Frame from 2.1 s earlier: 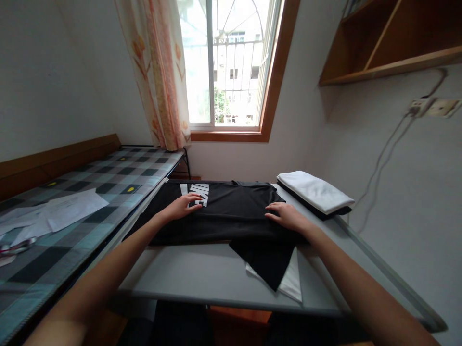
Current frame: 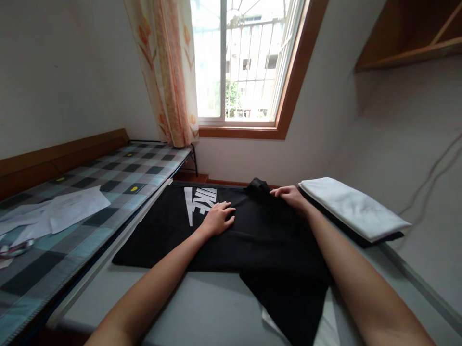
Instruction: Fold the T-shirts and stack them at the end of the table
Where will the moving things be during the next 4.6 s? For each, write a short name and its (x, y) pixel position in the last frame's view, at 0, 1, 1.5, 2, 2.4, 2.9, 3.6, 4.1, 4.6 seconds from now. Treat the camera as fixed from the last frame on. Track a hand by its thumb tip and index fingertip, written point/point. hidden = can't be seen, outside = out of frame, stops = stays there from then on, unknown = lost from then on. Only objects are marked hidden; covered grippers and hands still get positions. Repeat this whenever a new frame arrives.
left hand: (234, 218)/(236, 210) (234, 217)/(235, 210) (233, 216)/(235, 210) (246, 203)/(246, 194) (244, 203)/(248, 198) (248, 200)/(246, 193) (255, 204)/(256, 198) (265, 221)/(269, 211) (271, 223)/(272, 226)
right hand: (276, 194)/(276, 197) (270, 200)/(267, 210) (285, 200)/(285, 200) (284, 208)/(281, 204) (286, 205)/(282, 205) (286, 205)/(283, 200) (290, 204)/(287, 200) stops

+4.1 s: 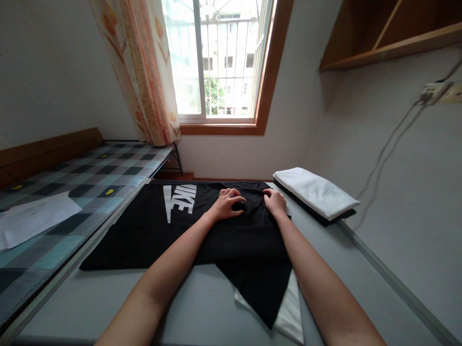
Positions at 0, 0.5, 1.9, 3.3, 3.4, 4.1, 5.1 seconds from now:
left hand: (242, 211)/(246, 202) (246, 213)/(248, 216) (240, 204)/(235, 192) (172, 187)/(176, 184) (172, 187)/(175, 186) (159, 198)/(163, 196) (162, 210)/(165, 209)
right hand: (266, 195)/(263, 192) (266, 196)/(263, 192) (243, 198)/(247, 190) (262, 194)/(259, 184) (263, 193)/(261, 185) (270, 190)/(266, 188) (275, 204)/(271, 201)

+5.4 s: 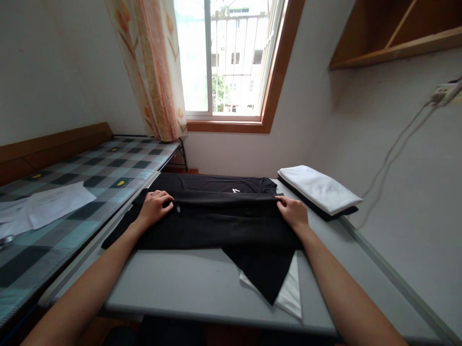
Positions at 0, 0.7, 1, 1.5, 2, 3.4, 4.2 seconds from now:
left hand: (173, 202)/(173, 203) (177, 211)/(177, 209) (182, 214)/(179, 214) (186, 210)/(186, 210) (248, 209)/(249, 200) (193, 211)/(198, 211) (137, 218)/(130, 215)
right hand: (280, 201)/(276, 197) (278, 212)/(274, 205) (272, 223)/(275, 222) (277, 209)/(279, 204) (273, 200)/(271, 199) (282, 208)/(279, 208) (284, 226)/(287, 223)

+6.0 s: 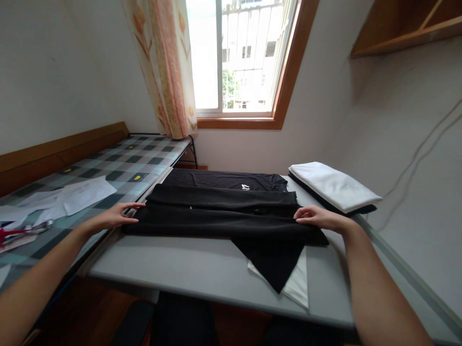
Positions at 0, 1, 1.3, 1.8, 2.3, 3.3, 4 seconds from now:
left hand: (140, 220)/(144, 208) (187, 209)/(186, 211) (170, 204)/(161, 210) (168, 206)/(168, 205) (160, 204)/(165, 205) (226, 212)/(230, 203) (265, 213)/(266, 208)
right hand: (296, 221)/(295, 222) (293, 223)/(296, 224) (293, 222)/(297, 224) (288, 209)/(289, 207) (284, 204)/(280, 203) (291, 207)/(289, 207) (288, 204)/(287, 203)

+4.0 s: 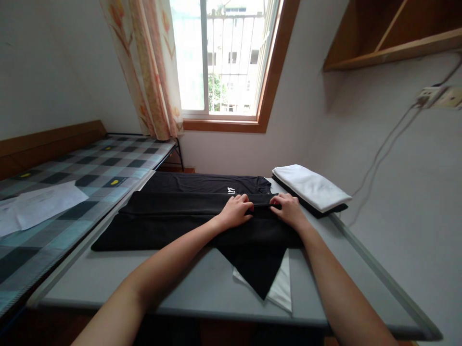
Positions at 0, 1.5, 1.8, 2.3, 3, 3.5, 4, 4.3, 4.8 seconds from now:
left hand: (251, 216)/(251, 211) (245, 211)/(245, 207) (244, 209)/(245, 208) (240, 208)/(245, 208) (239, 201)/(246, 197) (240, 200)/(247, 198) (240, 204)/(247, 202) (238, 211)/(246, 210) (238, 212)/(246, 211)
right hand: (272, 206)/(271, 205) (258, 205)/(257, 208) (251, 214)/(250, 213) (248, 212)/(248, 215) (245, 213)/(238, 212) (240, 214)/(239, 213) (240, 218)/(241, 211) (259, 212)/(257, 209) (275, 209)/(271, 208)

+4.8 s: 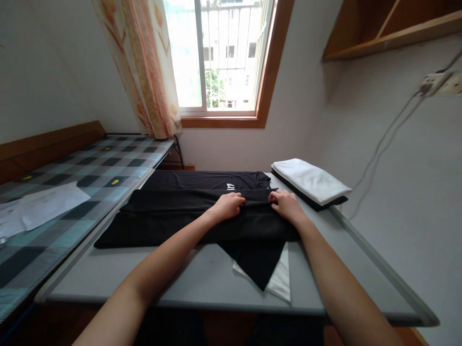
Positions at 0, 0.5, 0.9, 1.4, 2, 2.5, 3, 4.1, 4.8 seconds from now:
left hand: (237, 207)/(245, 206) (239, 209)/(244, 208) (233, 218)/(235, 200) (193, 213)/(196, 198) (158, 207)/(158, 197) (155, 208)/(157, 207) (200, 201)/(202, 200) (237, 210)/(242, 202) (238, 208)/(239, 201)
right hand: (274, 203)/(271, 203) (278, 207)/(272, 206) (256, 202)/(252, 194) (249, 210)/(249, 197) (266, 207)/(260, 199) (278, 208)/(276, 208) (269, 194)/(268, 193) (250, 198)/(250, 192) (261, 196)/(263, 190)

